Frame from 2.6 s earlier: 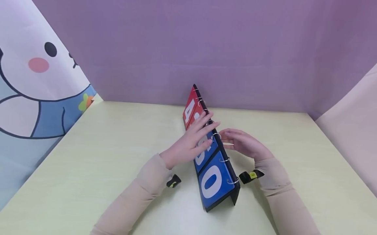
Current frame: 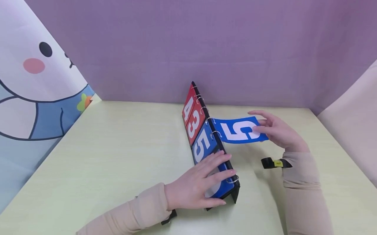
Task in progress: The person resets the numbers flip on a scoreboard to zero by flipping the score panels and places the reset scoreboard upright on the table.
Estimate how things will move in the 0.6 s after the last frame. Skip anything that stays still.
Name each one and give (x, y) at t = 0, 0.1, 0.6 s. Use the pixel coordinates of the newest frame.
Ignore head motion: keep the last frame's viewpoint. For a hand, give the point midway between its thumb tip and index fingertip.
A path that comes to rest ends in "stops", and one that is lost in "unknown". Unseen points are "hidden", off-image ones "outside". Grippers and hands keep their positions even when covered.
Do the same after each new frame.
blue 5/4 number card: (240, 130) (242, 127) (244, 112)
right hand: (249, 119) (255, 112) (248, 110)

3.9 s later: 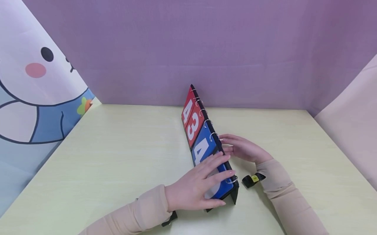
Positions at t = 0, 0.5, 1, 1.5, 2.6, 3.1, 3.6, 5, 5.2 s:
blue 4/3 number card: hidden hidden (226, 140) (226, 140) (235, 132) (242, 119) (241, 112) (201, 146) (202, 147)
right hand: (219, 140) (224, 136) (231, 132) (233, 133) (247, 122) (258, 111) (226, 127) (211, 142) (211, 141)

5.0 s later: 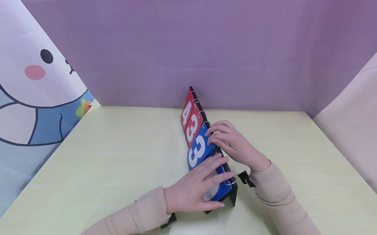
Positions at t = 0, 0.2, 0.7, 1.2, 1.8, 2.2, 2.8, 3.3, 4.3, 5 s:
blue 3/2 number card: hidden hidden hidden hidden hidden (221, 141) (226, 141) (229, 139) (235, 134) (239, 117)
right hand: (210, 144) (210, 143) (224, 137) (220, 143) (222, 140) (228, 136) (232, 135) (238, 132) (248, 123) (234, 119)

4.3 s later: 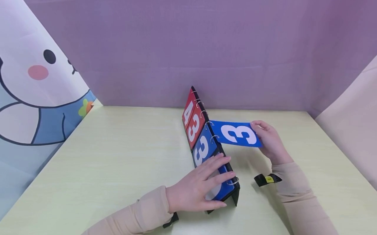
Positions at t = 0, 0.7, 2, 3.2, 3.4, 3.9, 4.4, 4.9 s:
blue 3/2 number card: (237, 134) (241, 117) (191, 121) (203, 149) stops
right hand: (249, 123) (236, 119) (209, 137) (216, 135) (222, 136) (220, 146) (224, 146) (230, 143)

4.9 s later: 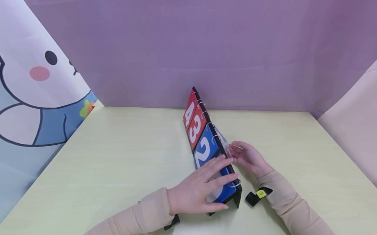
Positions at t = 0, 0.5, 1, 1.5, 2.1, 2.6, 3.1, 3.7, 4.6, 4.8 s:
blue 2/1 number card: (223, 142) (228, 144) (230, 144) (230, 143) (236, 138) (242, 125) (240, 115) (202, 111) (193, 151) (199, 153)
right hand: (231, 144) (234, 141) (235, 141) (238, 139) (246, 130) (257, 117) (228, 125) (212, 136) (209, 146) (209, 147)

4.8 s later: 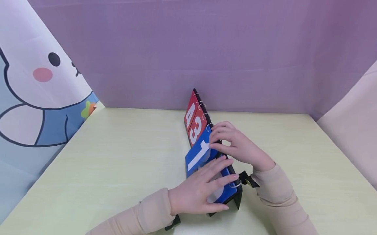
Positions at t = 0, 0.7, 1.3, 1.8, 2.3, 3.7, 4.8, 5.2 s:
blue 1/0 number card: hidden hidden hidden hidden hidden (242, 123) (207, 111) (188, 124)
right hand: (210, 148) (222, 129) (224, 144) (224, 145) (226, 144) (260, 115) (211, 131) (207, 138)

